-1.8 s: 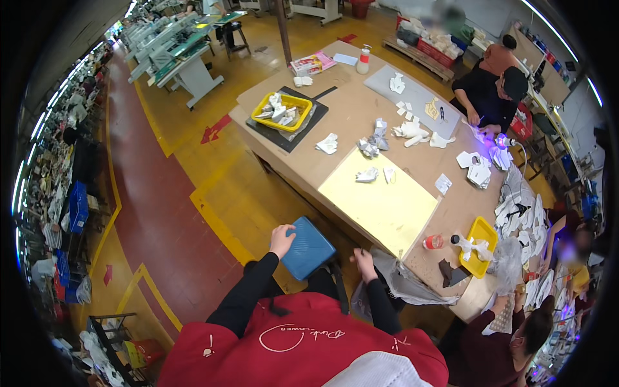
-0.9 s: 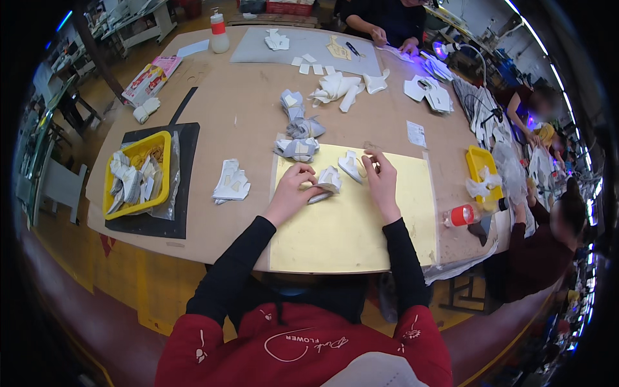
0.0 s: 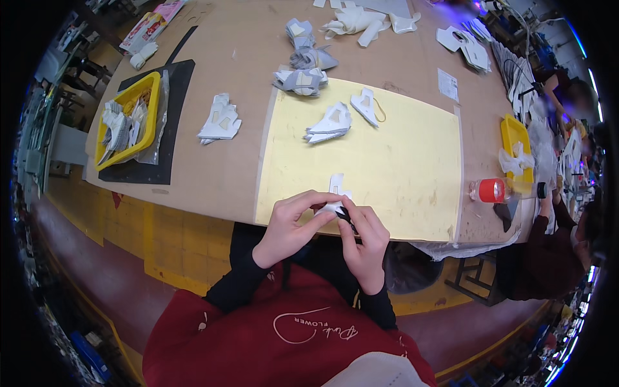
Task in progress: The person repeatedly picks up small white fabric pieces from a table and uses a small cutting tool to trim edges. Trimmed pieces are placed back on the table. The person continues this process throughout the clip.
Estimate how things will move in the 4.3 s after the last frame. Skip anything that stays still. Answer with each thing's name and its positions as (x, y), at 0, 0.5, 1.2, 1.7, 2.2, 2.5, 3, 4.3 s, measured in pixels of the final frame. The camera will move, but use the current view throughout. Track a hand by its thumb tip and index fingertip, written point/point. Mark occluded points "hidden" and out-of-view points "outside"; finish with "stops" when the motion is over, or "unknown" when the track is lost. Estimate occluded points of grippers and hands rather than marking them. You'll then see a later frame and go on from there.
small black thread snips: (348, 220) (343, 225) (344, 229) (317, 236) (349, 224) (349, 232) (341, 211) (340, 227)
white fabric piece with cutout: (335, 196) (328, 201) (323, 194) (275, 154) (216, 137) stops
white fabric piece with cutout: hidden hidden hidden (332, 123) (332, 123) (328, 125) (330, 186) (335, 191)
left hand: (329, 219)/(335, 199) (321, 222)/(319, 198) (320, 213)/(313, 190) (274, 169)/(264, 151) (326, 128)/(318, 110) (311, 136)/(307, 127) (320, 205)/(323, 198) (321, 211)/(325, 203)
right hand: (341, 221)/(344, 198) (334, 224)/(337, 204) (342, 221)/(339, 210) (315, 238)/(310, 218) (341, 227)/(343, 209) (338, 232)/(340, 214) (335, 216)/(339, 193) (339, 220)/(333, 206)

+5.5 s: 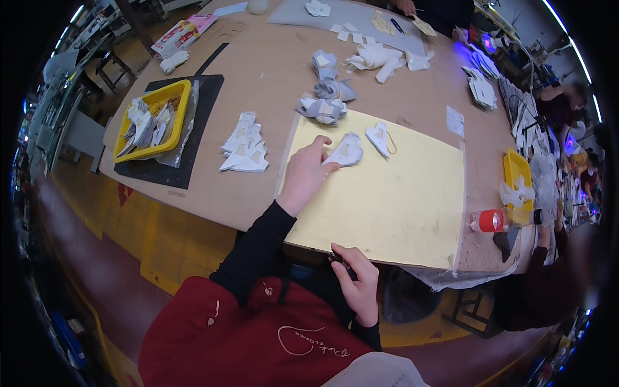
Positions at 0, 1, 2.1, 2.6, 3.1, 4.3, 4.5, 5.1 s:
small black thread snips: (339, 261) (346, 244) (330, 248) (346, 240) (347, 241) (349, 243) (352, 246) (355, 255)
white fabric piece with cutout: (344, 151) (340, 220) (334, 211) (246, 158) stops
white fabric piece with cutout: hidden (340, 153) (340, 153) (336, 219) (339, 220) (342, 220) (340, 222) (348, 229)
left hand: (338, 164)/(329, 157) (328, 239)/(329, 237) (325, 224)/(323, 218) (327, 231)/(331, 229) (329, 233)/(333, 231) (330, 234)/(332, 232) (330, 237)/(332, 232) (335, 238)/(335, 234)
right hand: (335, 262)/(336, 244) (340, 245)/(345, 227) (327, 252)/(325, 235) (341, 242)/(344, 223) (341, 243)/(346, 224) (344, 244)/(348, 226) (343, 245)/(349, 226) (342, 240)/(349, 235)

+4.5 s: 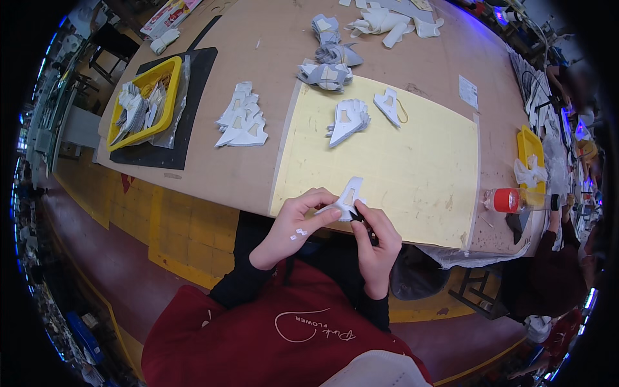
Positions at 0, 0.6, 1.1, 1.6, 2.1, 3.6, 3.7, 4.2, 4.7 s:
small black thread snips: (362, 223) (364, 234) (367, 237) (366, 239) (371, 230) (354, 219) (356, 221) (359, 218) (342, 217)
white fabric piece with cutout: (348, 198) (357, 205) (360, 206) (363, 207) (361, 198) (246, 135) stops
white fabric piece with cutout: (345, 122) (345, 122) (345, 122) (345, 122) (345, 122) (352, 192) (353, 193) (351, 199) (345, 182)
left hand: (337, 214)/(340, 209) (343, 215)/(342, 210) (347, 217)/(349, 212) (348, 219)/(351, 212) (345, 207)/(344, 201) (338, 211)/(339, 204) (339, 214)/(340, 206) (341, 222)/(340, 217) (337, 197)/(336, 193)
right hand: (351, 222)/(358, 202) (351, 217)/(358, 212) (354, 220)/(361, 214) (357, 221)/(361, 215) (354, 217)/(362, 219) (351, 221)/(354, 202) (351, 223)/(355, 204) (354, 222)/(359, 202) (338, 227)/(335, 213)

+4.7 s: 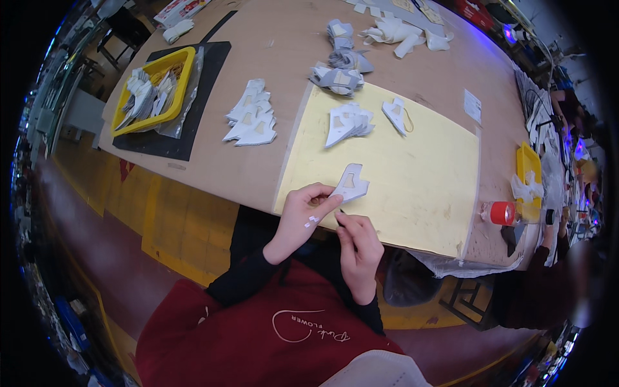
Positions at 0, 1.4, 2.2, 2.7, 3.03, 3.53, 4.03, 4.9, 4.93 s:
small black thread snips: (344, 219) (350, 223) (350, 224) (349, 220) (353, 236) (312, 231) (333, 232) (338, 221) (338, 222)
white fabric piece with cutout: (349, 185) (256, 132) (256, 132) (256, 132) (256, 132) (256, 132) hidden hidden hidden
white fabric piece with cutout: (339, 126) (344, 199) (343, 200) (346, 198) (339, 194) (279, 163) (264, 161) stops
white fabric piece with cutout: hidden (339, 125) (339, 125) (339, 125) (339, 125) (339, 125) (339, 125) (329, 197) (329, 198)
left hand: (340, 199)/(339, 196) (333, 219)/(333, 211) (336, 222)/(334, 216) (333, 218)/(331, 212) (329, 207)/(327, 203) (276, 171)/(275, 163) (256, 145)/(246, 135) (310, 216)/(312, 201) (309, 216)/(311, 201)
right hand: (340, 228)/(339, 214) (345, 225)/(350, 210) (342, 227)/(348, 211) (342, 226)/(344, 209) (350, 232)/(347, 216) (317, 239)/(309, 218) (328, 237)/(328, 216) (328, 224)/(334, 204) (328, 224)/(334, 205)

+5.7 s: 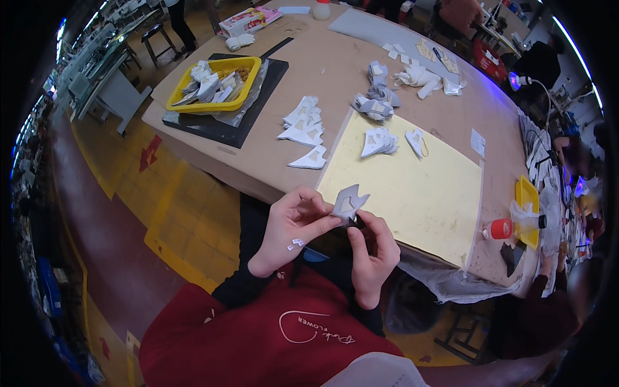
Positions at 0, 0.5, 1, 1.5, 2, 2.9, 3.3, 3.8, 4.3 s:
small black thread snips: (356, 224) (347, 233) (354, 241) (408, 243) (411, 245) (391, 227) (393, 217) stops
white fabric piece with cutout: (348, 204) (335, 203) (345, 221) (330, 172) (297, 127) (309, 130) stops
white fabric piece with cutout: (373, 142) (373, 142) (373, 142) (373, 142) (373, 142) (372, 189) (395, 194) (395, 195) (398, 201)
left hand: (332, 220)/(321, 207) (319, 220)/(308, 206) (328, 233)/(319, 225) (327, 179)/(328, 168) (303, 135)/(297, 127) (358, 185)/(356, 179) (376, 210)/(374, 198) (377, 211)/(372, 201) (378, 213)/(369, 203)
right hand: (347, 228)/(358, 212) (330, 231)/(344, 213) (339, 222)/(352, 218) (414, 233)/(406, 233) (407, 233)/(404, 233) (380, 228)/(392, 209) (386, 218)/(396, 203) stops

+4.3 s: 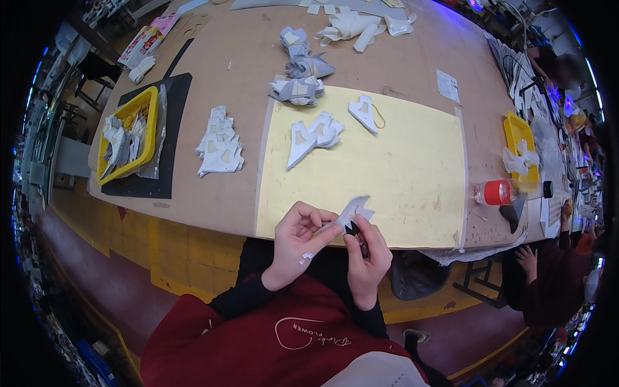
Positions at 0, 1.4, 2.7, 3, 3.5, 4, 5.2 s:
small black thread snips: (356, 232) (356, 240) (350, 235) (353, 236) (345, 235) (358, 221) (381, 219)
white fabric piece with cutout: (352, 213) (226, 157) hidden hidden hidden hidden hidden
white fabric piece with cutout: (300, 144) (300, 144) (351, 210) (357, 209) (349, 208) (329, 186) (334, 192)
left hand: (333, 230)/(319, 223) (287, 162)/(278, 148) (324, 217)/(317, 193) (327, 220)/(327, 204) (321, 214)/(320, 204) (307, 187)/(309, 179) (319, 192)/(320, 188)
right hand: (345, 235)/(354, 216) (345, 246)/(347, 225) (338, 237)/(344, 214) (344, 238)/(350, 215) (338, 237)/(342, 215) (352, 222)/(355, 204) (385, 208)/(372, 197)

